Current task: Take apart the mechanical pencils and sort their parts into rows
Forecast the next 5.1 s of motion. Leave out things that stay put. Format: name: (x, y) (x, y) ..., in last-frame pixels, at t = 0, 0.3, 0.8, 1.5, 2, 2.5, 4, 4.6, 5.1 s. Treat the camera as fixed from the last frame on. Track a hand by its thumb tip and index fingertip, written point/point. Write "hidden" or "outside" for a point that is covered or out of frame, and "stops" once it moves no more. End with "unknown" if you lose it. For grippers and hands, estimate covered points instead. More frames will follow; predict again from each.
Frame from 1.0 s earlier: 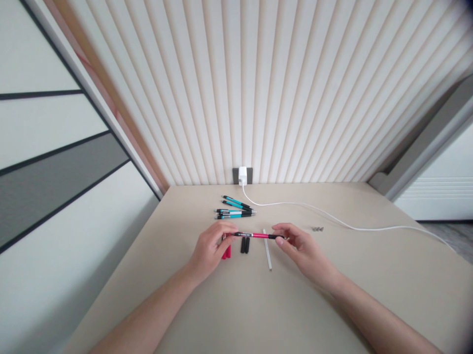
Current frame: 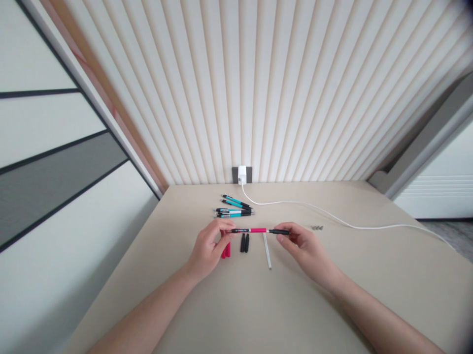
red pen barrel with black clip end: (249, 231) (244, 224) (241, 222) (235, 222) (243, 235) (239, 229) (249, 242) (248, 244) (219, 237)
black pen grip: (279, 232) (290, 225) (295, 221) (282, 233) (280, 233) (286, 231) hidden (275, 264) (284, 256)
thin white pen refill: hidden (270, 223) (277, 219) (265, 234) (263, 229) (269, 222) (266, 250) (265, 255) (274, 247)
left hand: (231, 234)/(233, 233) (229, 229)/(230, 227) (228, 228)/(228, 224) (227, 228)/(224, 226) (236, 231)/(232, 231) (229, 226)/(227, 224) (241, 236)/(243, 230) (242, 234)/(245, 226) (221, 225)/(224, 220)
right hand: (278, 236)/(274, 233) (286, 228)/(281, 224) (294, 222)/(289, 221) (278, 235)/(277, 233) (278, 234)/(276, 232) (282, 231)/(283, 229) (263, 257)/(264, 262) (256, 261)/(257, 271) (267, 252)/(272, 263)

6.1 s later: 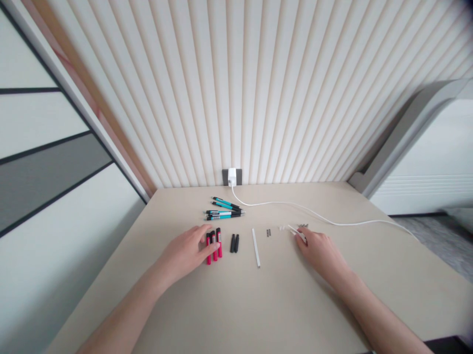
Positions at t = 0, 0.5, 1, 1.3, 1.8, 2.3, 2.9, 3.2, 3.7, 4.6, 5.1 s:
red pen barrel with black clip end: (208, 249) (212, 246) (211, 244) (211, 242) stops
black pen grip: (303, 239) (302, 239) (302, 238) (302, 233) (302, 231) (302, 232) (299, 230) (299, 229) (284, 237) (251, 255) (249, 253)
thin white pen refill: (297, 232) (296, 232) (294, 230) (295, 226) (296, 223) (296, 225) (293, 223) (293, 223) (280, 218) (273, 227) (263, 234)
left hand: (216, 243)/(216, 230) (217, 263)/(222, 237) (226, 255)/(233, 239) (232, 253)/(242, 248) (235, 252)/(242, 249) (238, 251)/(244, 250) (239, 251)/(245, 249) (239, 251)/(245, 249) (243, 254)/(248, 249) (253, 262)/(251, 263) (253, 262)/(252, 260)
right hand: (299, 236)/(297, 236) (296, 235)/(293, 236) (294, 234)/(293, 236) (295, 232)/(294, 234) (294, 229)/(292, 232) (294, 227)/(289, 226) (290, 228)/(288, 230) (289, 228)/(288, 228) (278, 222)/(268, 222) (269, 228)/(260, 227) (260, 231)/(258, 226)

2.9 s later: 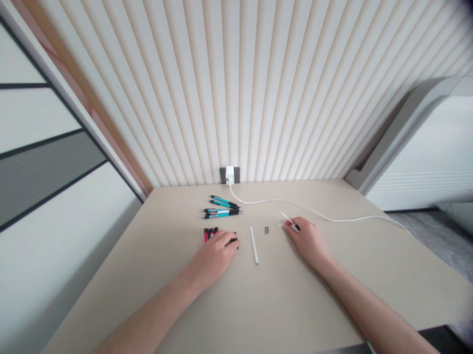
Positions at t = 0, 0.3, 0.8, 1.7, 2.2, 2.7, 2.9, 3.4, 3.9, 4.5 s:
black pen grip: (296, 227) (296, 226) (282, 234) (249, 253) (247, 251) (254, 260) stops
thin white pen refill: (290, 220) (290, 221) (277, 216) (270, 224) (261, 231) (255, 234) (259, 230) (262, 243) (261, 245) (258, 246)
left hand: (237, 249)/(243, 247) (237, 249)/(242, 247) (241, 252)/(245, 247) (250, 260)/(249, 260) (251, 260)/(250, 257) (254, 269)/(256, 265) stops
right hand: (287, 226)/(285, 227) (286, 225)/(285, 225) (275, 219)/(265, 219) (267, 226)/(257, 224) (257, 228)/(256, 224) (253, 232)/(252, 231) (259, 224)/(257, 225) (257, 233)/(258, 242) (261, 244)/(258, 236) (261, 247)/(252, 241)

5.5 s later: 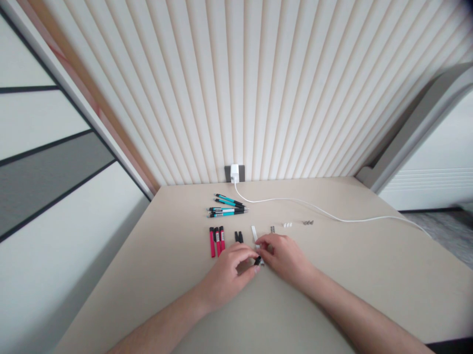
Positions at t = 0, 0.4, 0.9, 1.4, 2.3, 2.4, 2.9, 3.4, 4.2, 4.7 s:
black pen grip: (258, 260) (258, 260) (257, 260) (257, 260) (256, 261) (256, 261) (256, 261) (256, 260) (244, 241) (248, 244)
left hand: (257, 268)/(262, 263) (257, 269)/(261, 262) (256, 267)/(261, 262) (257, 268)/(262, 262) (256, 268)/(260, 264) (256, 268)/(261, 264) (257, 267)/(261, 262) (257, 268)/(261, 263) (248, 249)/(251, 243) (251, 252)/(255, 247)
right hand: (262, 250)/(256, 247) (261, 251)/(257, 252) (261, 251)/(258, 252) (261, 251)/(258, 251) (265, 245)/(259, 247) (265, 245)/(259, 246) (278, 231)/(279, 238) (277, 233)/(279, 240) (261, 246)/(252, 239) (255, 256)/(248, 246)

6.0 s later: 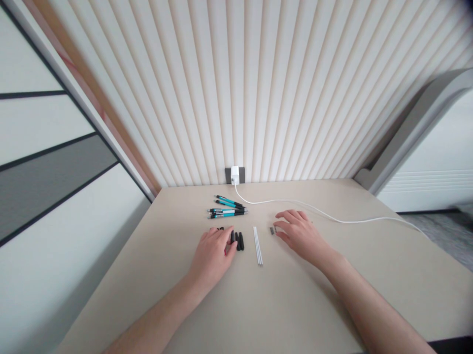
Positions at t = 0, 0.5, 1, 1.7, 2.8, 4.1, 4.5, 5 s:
teal pen with black grip: (228, 216) (228, 216) (228, 216) (228, 216) (228, 216) (226, 217) (226, 215) (245, 230)
small metal pen tip: hidden hidden hidden hidden hidden (245, 211) (247, 212) (259, 220)
left hand: (233, 243)/(236, 231) (236, 244)/(237, 233) (241, 250)/(240, 235) (240, 248)/(242, 236) (211, 219)/(218, 213) (210, 222)/(214, 222) (211, 217)/(215, 218) (223, 228)/(228, 228)
right hand: (279, 232)/(275, 227) (279, 233)/(275, 229) (279, 232)/(275, 229) (263, 243)/(256, 241) (256, 255)/(248, 252) (256, 255)/(250, 254) (259, 247)/(252, 247) (264, 233)/(258, 233)

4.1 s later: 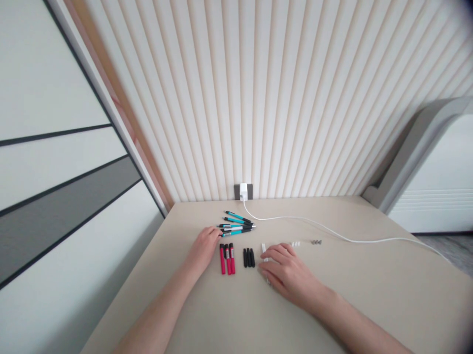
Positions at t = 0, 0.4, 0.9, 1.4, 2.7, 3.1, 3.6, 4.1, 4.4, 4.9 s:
teal pen with black grip: (236, 232) (236, 231) (255, 246) (256, 245) (256, 248) (255, 244) (254, 245) (253, 244) (254, 242) (249, 235)
small metal pen tip: (254, 227) (256, 228) (268, 236) (283, 246) hidden (279, 241) (278, 243) (278, 241) (282, 238) (318, 220)
left hand: (220, 237)/(224, 238) (222, 232)/(225, 233) (234, 243)/(239, 243) (239, 248)/(240, 247) (237, 253)/(240, 252) (235, 249)/(237, 250) (234, 248)/(238, 248) (234, 248)/(237, 248) (235, 247)/(238, 248) (231, 243)/(234, 245)
right hand: (266, 272)/(260, 272) (269, 264)/(262, 264) (273, 250)/(267, 249) (275, 249)/(270, 246) (281, 238)/(283, 256) (279, 243)/(277, 243) (278, 243)/(277, 248) (278, 243)/(274, 242) (282, 240)/(277, 237) (321, 223)/(315, 219)

